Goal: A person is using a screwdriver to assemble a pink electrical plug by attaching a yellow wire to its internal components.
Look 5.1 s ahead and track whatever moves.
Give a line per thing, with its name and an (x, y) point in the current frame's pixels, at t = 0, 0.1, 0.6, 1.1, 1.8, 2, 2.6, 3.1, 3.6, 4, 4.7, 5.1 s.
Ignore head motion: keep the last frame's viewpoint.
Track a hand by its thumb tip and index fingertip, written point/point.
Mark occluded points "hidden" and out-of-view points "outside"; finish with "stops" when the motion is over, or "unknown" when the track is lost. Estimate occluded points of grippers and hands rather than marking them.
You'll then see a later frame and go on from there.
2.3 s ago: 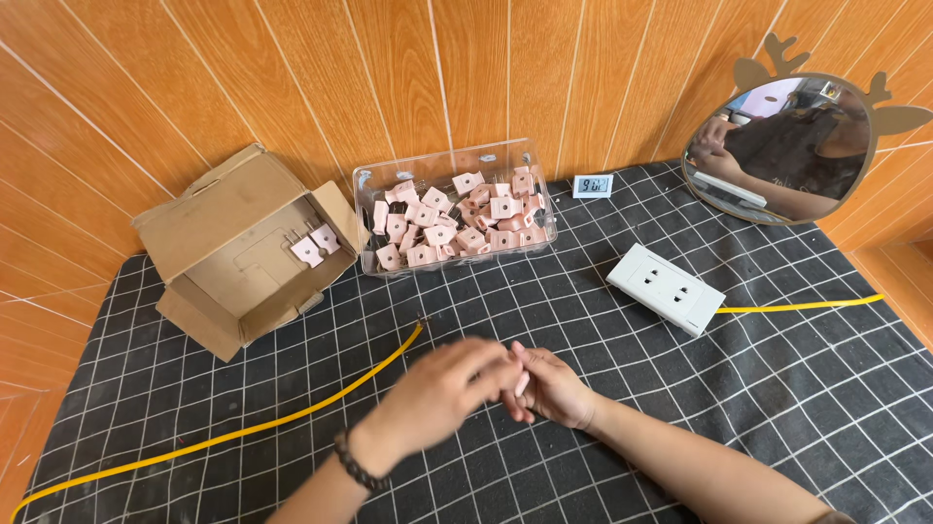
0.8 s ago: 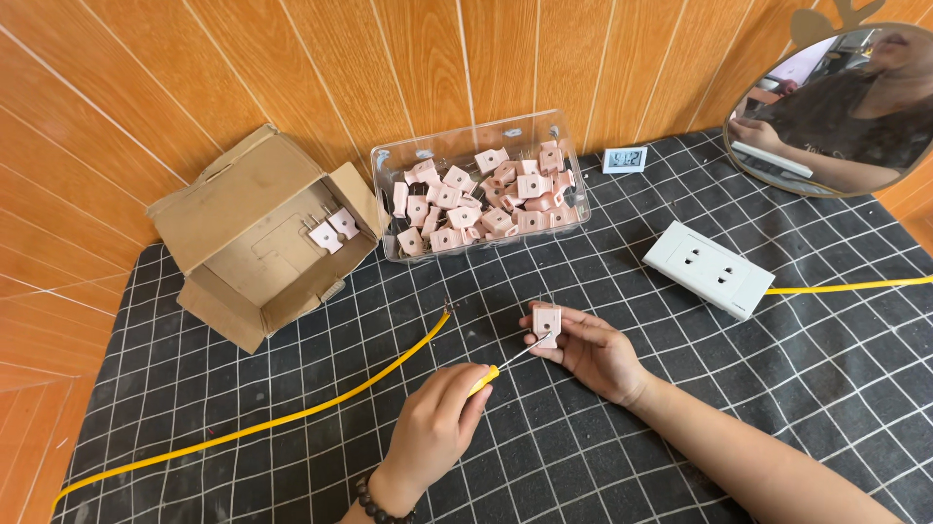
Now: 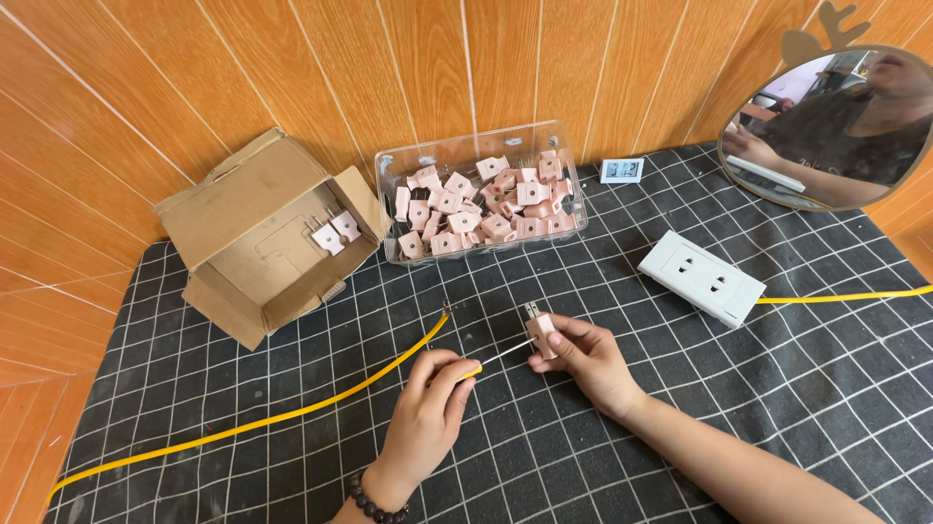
pink plug front shell: (539, 336) (539, 338) (546, 339) (555, 351) (552, 343) (552, 344) (548, 349) stops
pink plug ribbed back shell: (548, 332) (548, 334) (555, 336) (562, 348) (559, 342) (560, 342) (556, 346) stops
left hand: (468, 384)/(477, 364) (470, 385)/(476, 364) (467, 383)/(479, 369) (453, 377)/(480, 383) (465, 385)/(478, 374) (464, 383)/(474, 372) (456, 374)/(476, 380) (453, 372)/(472, 378) (451, 374)/(467, 378) (463, 379)/(470, 368) (463, 380)/(474, 376) (456, 373)/(472, 379)
right hand: (551, 339)/(536, 317) (550, 341)/(536, 321) (553, 356)/(546, 318) (560, 372)/(560, 335) (559, 360)/(555, 323) (559, 359)/(554, 322) (554, 365)/(547, 327) stops

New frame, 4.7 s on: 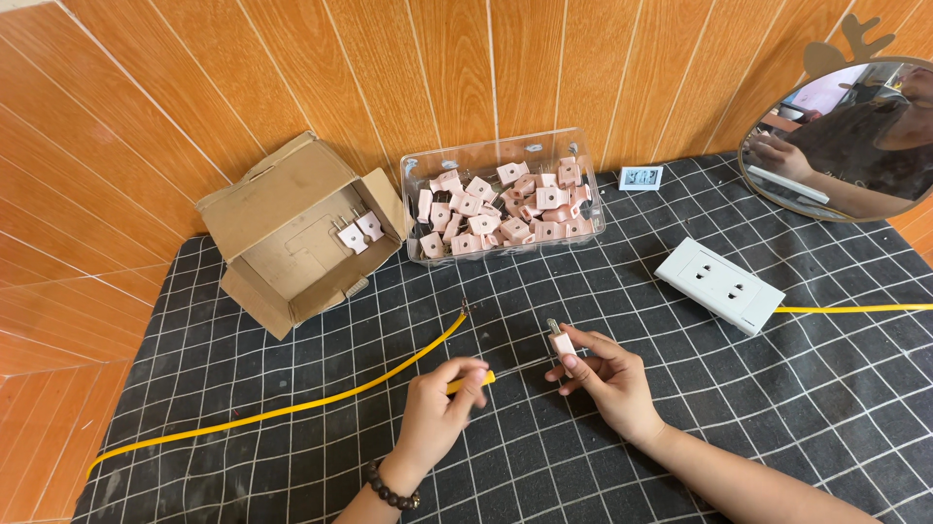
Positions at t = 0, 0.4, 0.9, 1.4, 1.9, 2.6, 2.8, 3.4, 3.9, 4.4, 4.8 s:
pink plug front shell: (560, 346) (559, 346) (557, 346) (554, 346) (565, 326) (558, 329) (557, 330) (562, 338) stops
pink plug ribbed back shell: (567, 344) (567, 343) (565, 343) (561, 342) (573, 323) (567, 327) (567, 327) (572, 333) stops
left hand: (481, 375)/(491, 373) (474, 369)/(489, 376) (473, 368)/(489, 377) (468, 364)/(487, 364) (485, 372)/(486, 351) (492, 379)/(499, 367) (490, 378)/(500, 369) (488, 381)/(493, 365) (495, 383)/(501, 370) (486, 382)/(503, 371) (478, 374)/(492, 368)
right hand: (567, 361)/(561, 327) (566, 361)/(560, 326) (566, 358)/(557, 328) (563, 357)/(554, 328) (573, 337)/(567, 308) (562, 351)/(558, 314) (566, 347)/(558, 317) (578, 336)/(549, 324) (579, 338)/(549, 323) (577, 341)/(553, 320) (575, 350)/(560, 318)

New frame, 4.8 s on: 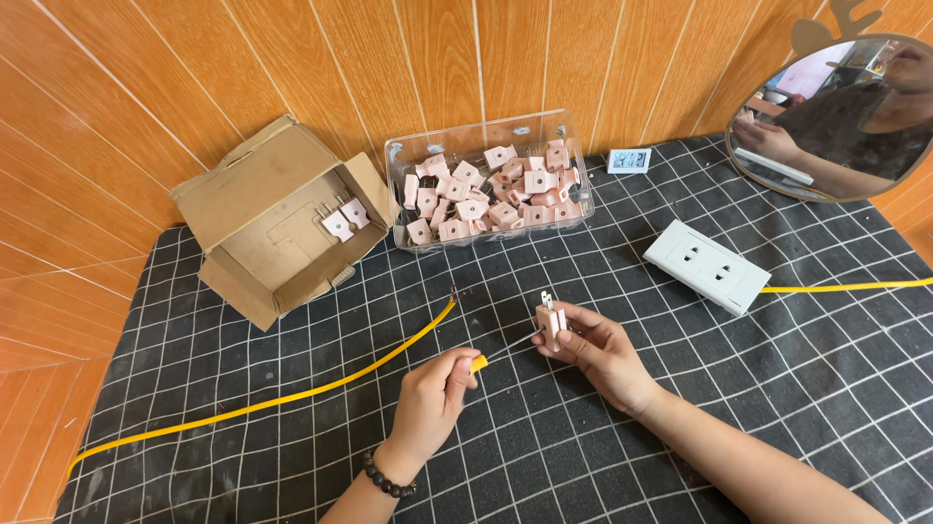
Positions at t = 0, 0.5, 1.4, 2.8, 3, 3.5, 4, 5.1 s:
pink plug front shell: (545, 327) (543, 330) (542, 330) (544, 329) (545, 327) (546, 325) (549, 317) (536, 347)
right hand: (563, 337)/(548, 305) (555, 346)/(543, 308) (553, 342)/(542, 309) (552, 339)/(541, 310) (553, 337)/(543, 309) (555, 336)/(543, 308) (558, 330)/(556, 300) (571, 313)/(558, 306)

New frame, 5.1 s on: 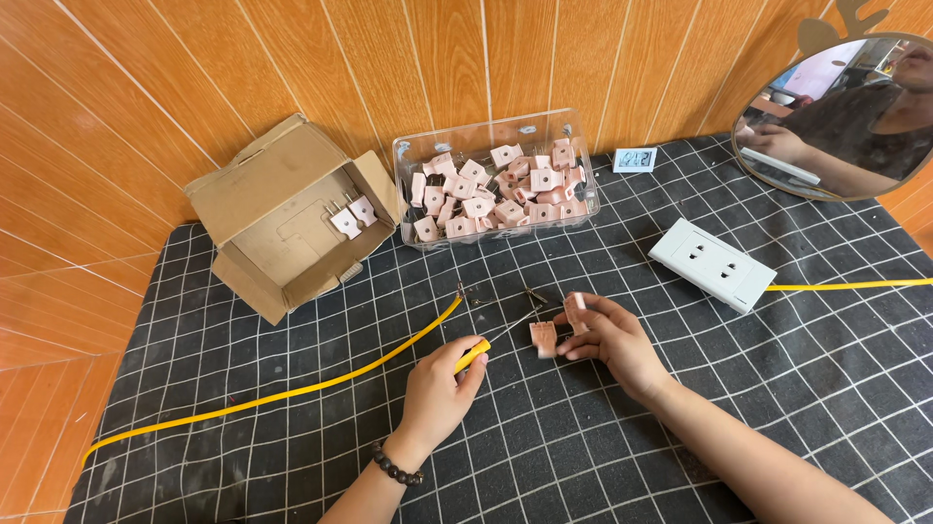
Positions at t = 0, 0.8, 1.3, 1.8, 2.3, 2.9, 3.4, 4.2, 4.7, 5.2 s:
pink plug ribbed back shell: (576, 313) (597, 285) stops
metal plug prong: (535, 295) (535, 295) (535, 295) (535, 295) (537, 297) (529, 301) (520, 300) (556, 312) stops
right hand: (578, 308)/(564, 302) (604, 286)/(594, 273) (576, 325)/(570, 310) (543, 349)/(533, 313) (555, 308)/(541, 303) (537, 307)/(533, 296) (525, 305)/(519, 300) (563, 312)/(553, 310) (559, 317)/(551, 314) (556, 321)/(554, 319)

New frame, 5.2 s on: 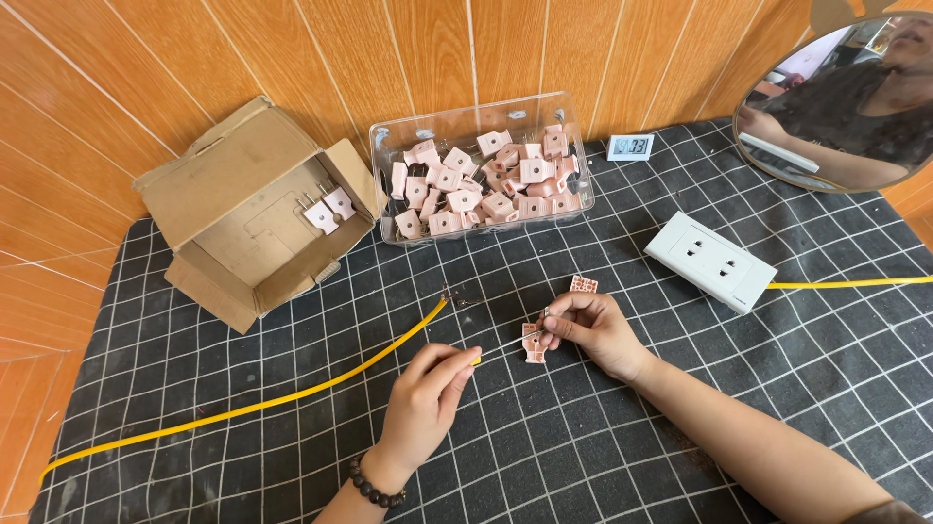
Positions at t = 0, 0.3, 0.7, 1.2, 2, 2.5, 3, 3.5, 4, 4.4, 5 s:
yellow-handled screwdriver: (478, 357) (481, 355) (480, 359) (478, 358) (477, 352) (477, 354) (520, 404) stops
yellow cable: (262, 403) (262, 403) (262, 403) (262, 403) (262, 403) (262, 403) (262, 403) (262, 403) (262, 402) (263, 410) (284, 427)
metal plug prong: (542, 320) (544, 315) (542, 316) (540, 317) (540, 315) (539, 314) (548, 297) (546, 303) (544, 312) (542, 325) (533, 346)
left hand: (467, 371)/(480, 350) (475, 376)/(481, 348) (460, 363)/(476, 354) (463, 368)/(475, 356) (468, 365)/(471, 345) (470, 367)/(473, 348) (516, 415)/(520, 398) (478, 367)/(476, 351) (426, 344)/(433, 328) (428, 342)/(430, 325) (500, 392)/(504, 370)
right hand: (546, 325)/(544, 323) (547, 318)/(544, 319) (547, 319)/(545, 319) (545, 320)/(543, 320) (544, 319)/(544, 316) (543, 318)/(541, 316) (554, 303)/(550, 296) (551, 305)/(547, 303) (548, 313)/(546, 312) (544, 318)/(538, 316) (539, 344)/(533, 337)

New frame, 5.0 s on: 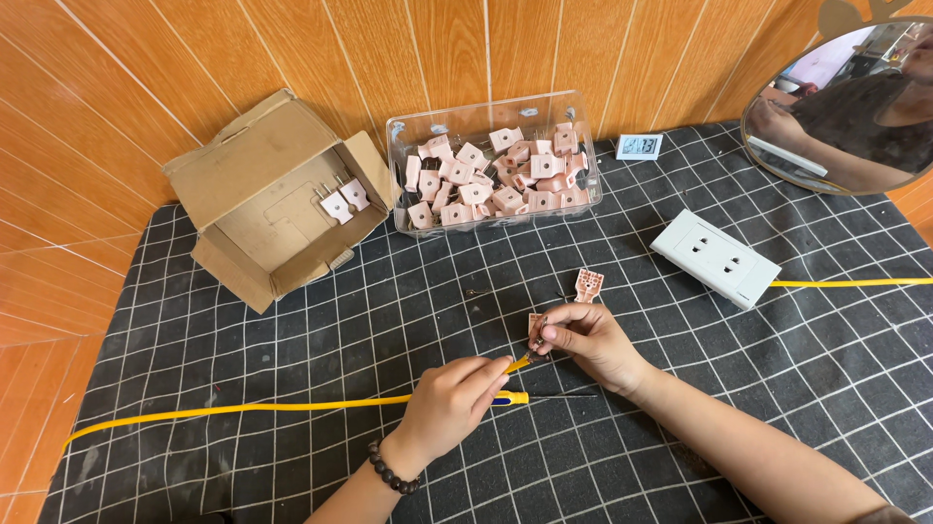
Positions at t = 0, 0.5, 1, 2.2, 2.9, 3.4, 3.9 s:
yellow-handled screwdriver: (528, 397) (528, 397) (528, 397) (482, 348) (485, 349) (485, 342) (493, 347)
metal plug prong: (539, 336) (539, 342) (535, 345) (543, 314) stops
left hand: (506, 379)/(510, 359) (505, 382)/(511, 367) (507, 383)/(513, 367) (472, 354)/(475, 345) (480, 363)/(483, 349) (476, 362)/(485, 349) (492, 371)/(496, 344)
right hand: (545, 334)/(540, 328) (545, 340)/(538, 339) (539, 340)/(534, 341) (550, 309)/(545, 307) stops

